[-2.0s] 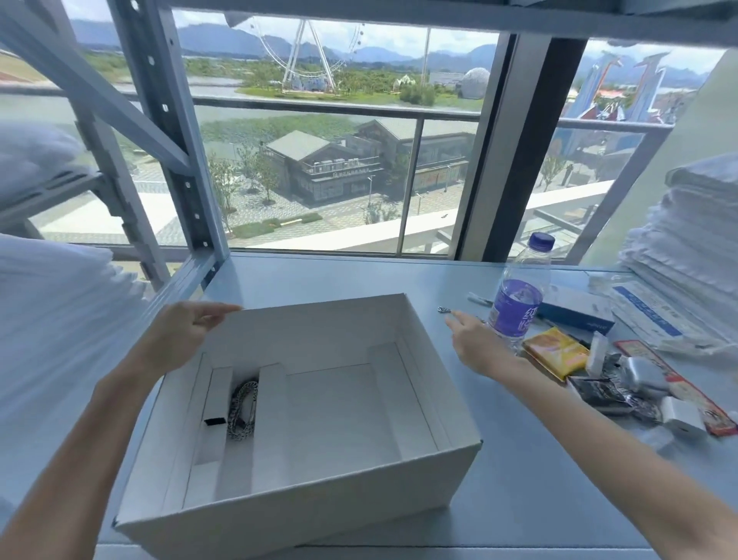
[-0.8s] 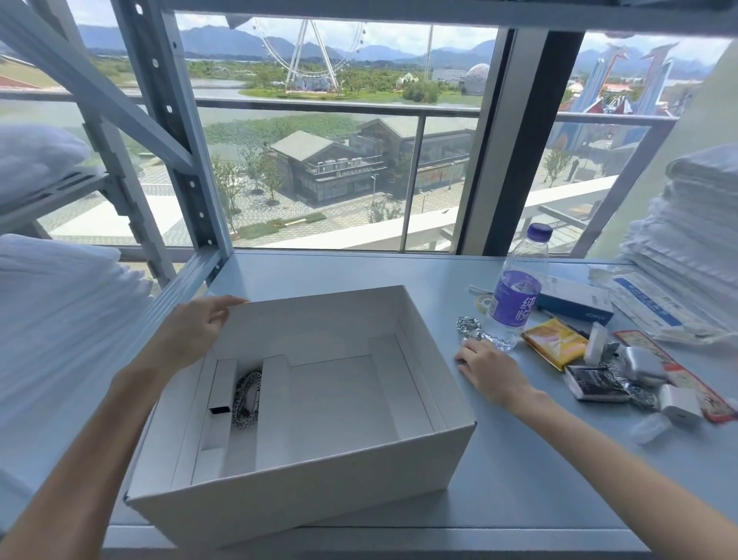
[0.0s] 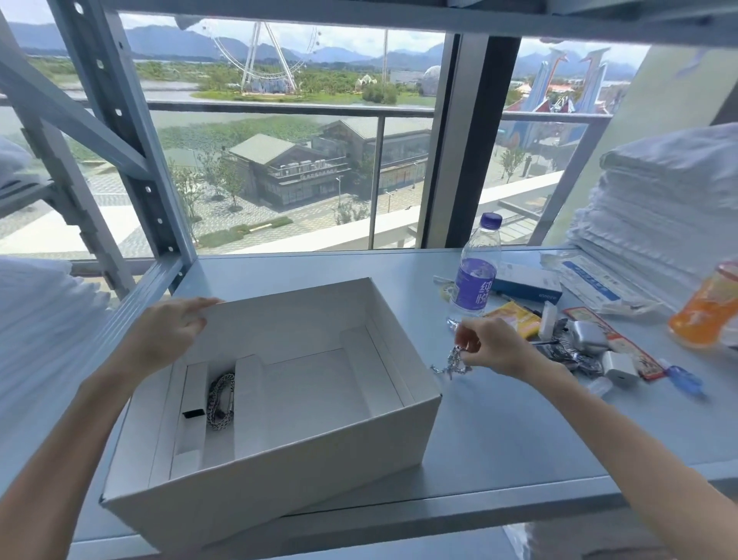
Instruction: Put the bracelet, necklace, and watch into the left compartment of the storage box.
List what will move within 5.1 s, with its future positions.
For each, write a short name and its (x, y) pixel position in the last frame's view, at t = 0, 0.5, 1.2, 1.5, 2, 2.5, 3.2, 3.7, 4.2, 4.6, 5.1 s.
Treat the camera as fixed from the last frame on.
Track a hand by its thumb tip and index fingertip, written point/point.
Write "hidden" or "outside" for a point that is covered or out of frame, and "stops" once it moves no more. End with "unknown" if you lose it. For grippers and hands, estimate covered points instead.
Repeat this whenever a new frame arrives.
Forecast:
white cardboard storage box: (277, 406) (298, 408) (394, 420) (395, 424) (393, 427) (359, 425) (398, 412) (399, 416) (405, 411) (435, 418) (456, 412)
silver chain necklace: (453, 361) (468, 296) (310, 382) (300, 403) (300, 410) (355, 390) stops
steel wristwatch with black dial: (586, 365) (586, 365) (586, 365) (586, 365) (586, 365) (586, 365) (586, 365) (572, 353) (618, 307) (538, 286) (371, 412)
left hand: (199, 320)/(218, 296) (219, 323)/(240, 300) (253, 326)/(283, 316) (251, 325)/(283, 317) (254, 324)/(289, 316) (293, 318)/(304, 313) (358, 309)/(355, 304) (349, 308)/(355, 306) (359, 314)/(367, 307) (342, 311)/(359, 309) (321, 309)/(341, 309)
right hand: (467, 356)/(461, 348) (486, 274)/(481, 260) (308, 365)/(301, 361) (297, 381)/(291, 381) (310, 389)/(307, 396) (522, 355)/(505, 342) (610, 368)/(599, 360) (578, 368)/(577, 347) (606, 319)/(610, 285) (520, 290)/(524, 251) (351, 416)/(365, 392)

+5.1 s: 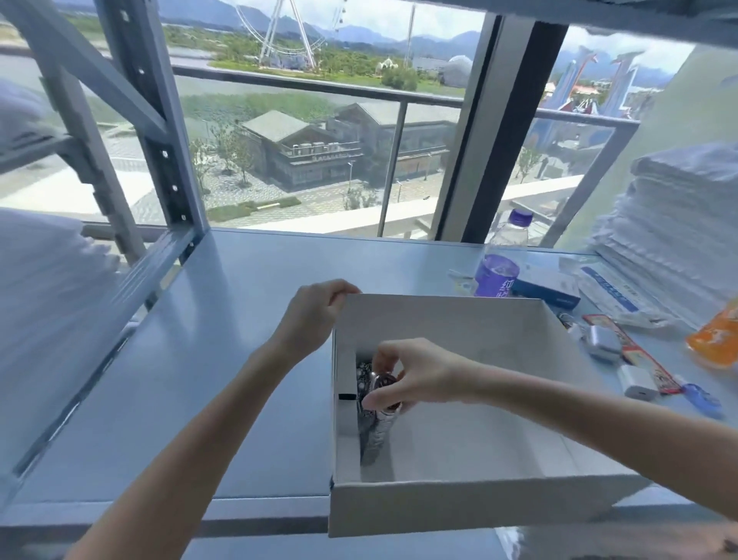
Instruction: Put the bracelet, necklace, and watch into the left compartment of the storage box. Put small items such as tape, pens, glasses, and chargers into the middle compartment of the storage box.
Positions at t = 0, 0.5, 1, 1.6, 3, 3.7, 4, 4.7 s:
white cardboard storage box: (470, 410) (472, 410) (479, 410) (471, 405) (458, 409) (455, 413) (416, 410) (374, 377)
steel wristwatch with black dial: (384, 402) (371, 423) (373, 436) (371, 433) (361, 434) (358, 434) (314, 398) (314, 398)
left hand: (339, 292)/(359, 295) (337, 290)/(358, 291) (333, 291)/(357, 290) (353, 341)/(332, 376) (331, 333)/(320, 373) (332, 333)/(320, 369) (301, 312)/(289, 349) (390, 395)/(401, 377)
right hand: (364, 404)/(379, 381) (368, 406)/(366, 395) (371, 421)/(369, 404) (383, 426)/(375, 408) (363, 421)/(367, 411) (354, 406)/(362, 399) (380, 384)/(372, 361) (470, 378)/(461, 364)

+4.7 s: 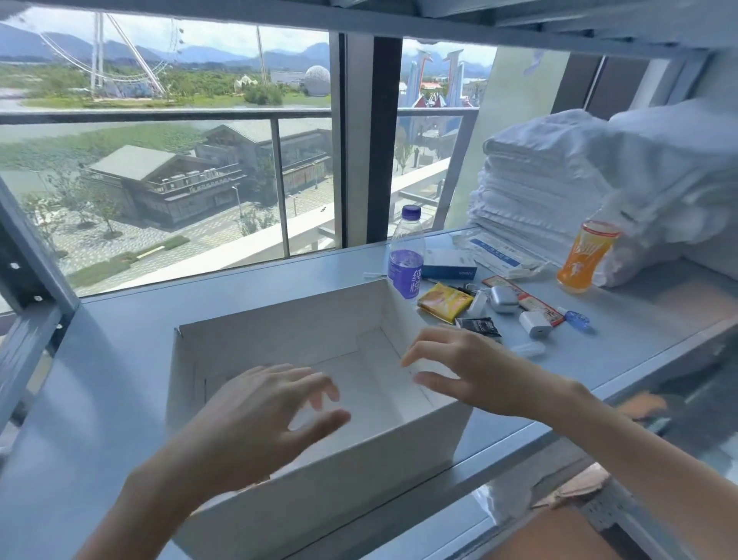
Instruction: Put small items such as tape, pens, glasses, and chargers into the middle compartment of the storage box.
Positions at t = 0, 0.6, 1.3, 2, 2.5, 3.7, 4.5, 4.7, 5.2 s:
small translucent rounded case: (528, 350) (540, 351) (505, 323) (359, 333) hidden hidden hidden hidden hidden
small translucent rectangular case: (477, 304) (477, 304) (477, 304) (477, 304) (477, 304) (477, 304) (471, 299) (470, 266) (297, 353)
left hand: (344, 421)/(350, 397) (491, 383)/(467, 413) (474, 376)/(459, 411) (278, 417)/(245, 456) (243, 390)/(206, 420) (449, 446)/(419, 428) (494, 412)/(434, 397) (481, 408)/(431, 411) (300, 480)/(234, 499)
right hand: (411, 373)/(400, 362) (543, 350)/(535, 346) (506, 329)/(498, 320) (359, 342)/(345, 329) (315, 370)/(309, 360) (536, 320)/(532, 317) (477, 299)/(473, 290) (474, 274)/(469, 260) (312, 341)/(308, 335)

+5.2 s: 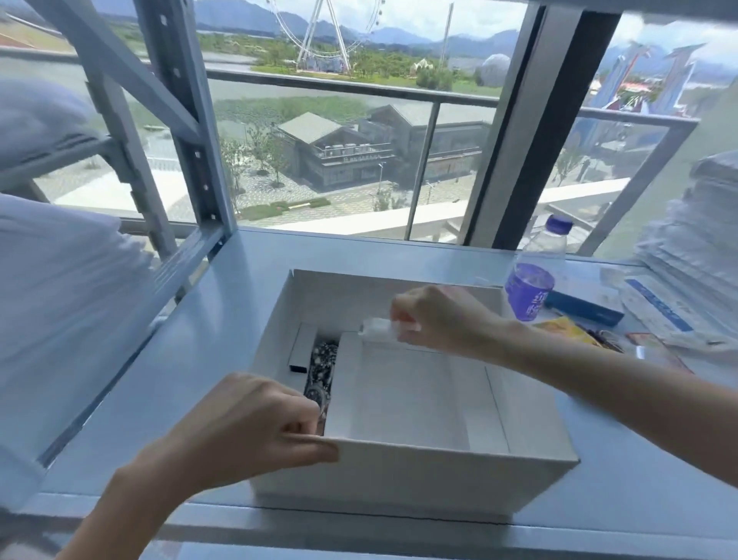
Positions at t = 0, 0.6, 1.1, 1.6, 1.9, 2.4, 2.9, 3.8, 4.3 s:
small translucent rectangular case: (383, 331) (385, 342) (384, 365) stops
water bottle with purple label: (533, 279) (533, 279) (533, 279) (533, 279) (533, 279) (533, 279) (526, 281) (468, 253) (468, 253)
roll of clear tape: hidden hidden hidden hidden hidden hidden hidden (508, 299) (516, 318)
left hand: (344, 452)/(285, 437) (332, 447)/(272, 427) (373, 450)/(329, 446) (498, 484)/(460, 460) (575, 479)/(532, 444) (599, 491)/(536, 430) (604, 496)/(527, 429) (580, 485)/(508, 464) (561, 473)/(506, 463)
right hand: (400, 326)/(399, 318) (390, 341)/(394, 341) (398, 339)/(394, 323) (619, 363)/(618, 361) (616, 343)/(609, 341) (591, 325)/(573, 326) (529, 286)/(536, 251) (505, 313)/(496, 301) (500, 327)/(505, 315)

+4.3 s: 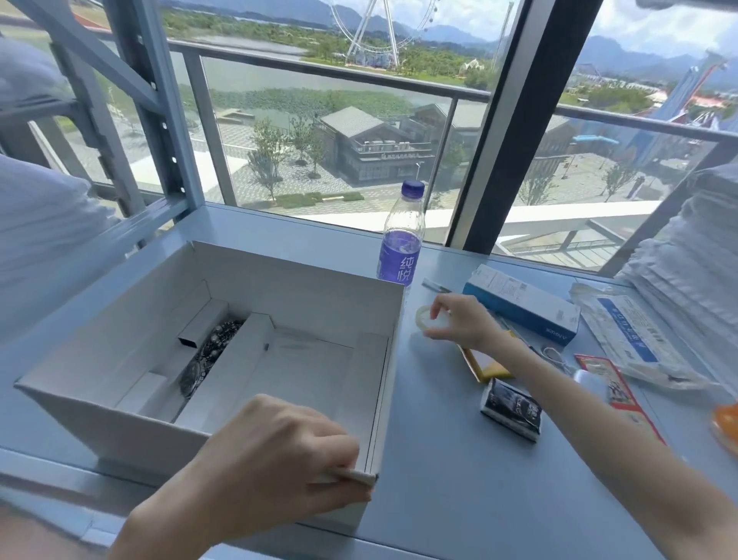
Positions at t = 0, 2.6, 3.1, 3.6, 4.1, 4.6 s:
small translucent rectangular case: (289, 351) (282, 331) (289, 336) (293, 374) hidden hidden
roll of clear tape: (431, 320) (245, 361) (290, 370) (313, 359) (332, 361) (332, 361)
left hand: (369, 488)/(313, 468) (209, 446)/(167, 411) (184, 430)/(161, 414) (167, 422)/(150, 412) stops
right hand: (426, 329)/(434, 318) (292, 344)/(291, 327) (315, 396)/(318, 365) (322, 352)/(324, 335) (302, 336)/(299, 327) (295, 341)/(305, 333)

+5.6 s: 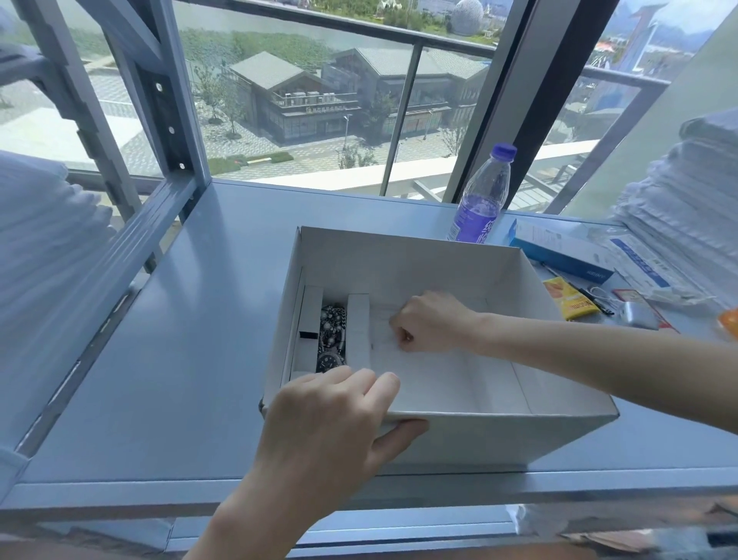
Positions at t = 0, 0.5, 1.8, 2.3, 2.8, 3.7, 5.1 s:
black pen: (585, 294) (585, 294) (599, 293) (589, 282) (621, 204) (465, 371) (488, 371)
gray pen: hidden hidden (509, 255) (509, 255) (509, 255) (509, 255) (495, 247)
left hand: (423, 414)/(373, 410) (421, 413)/(370, 413) (605, 399)/(574, 426) (587, 396)/(567, 422) (597, 411)/(546, 428) (463, 405)/(396, 416) (498, 318)/(464, 310)
right hand: (405, 336)/(407, 335) (393, 318)/(394, 314) (613, 305)/(598, 298) (591, 290)/(591, 278) (625, 191)/(633, 176) (456, 361)/(449, 357) (516, 256)/(507, 252)

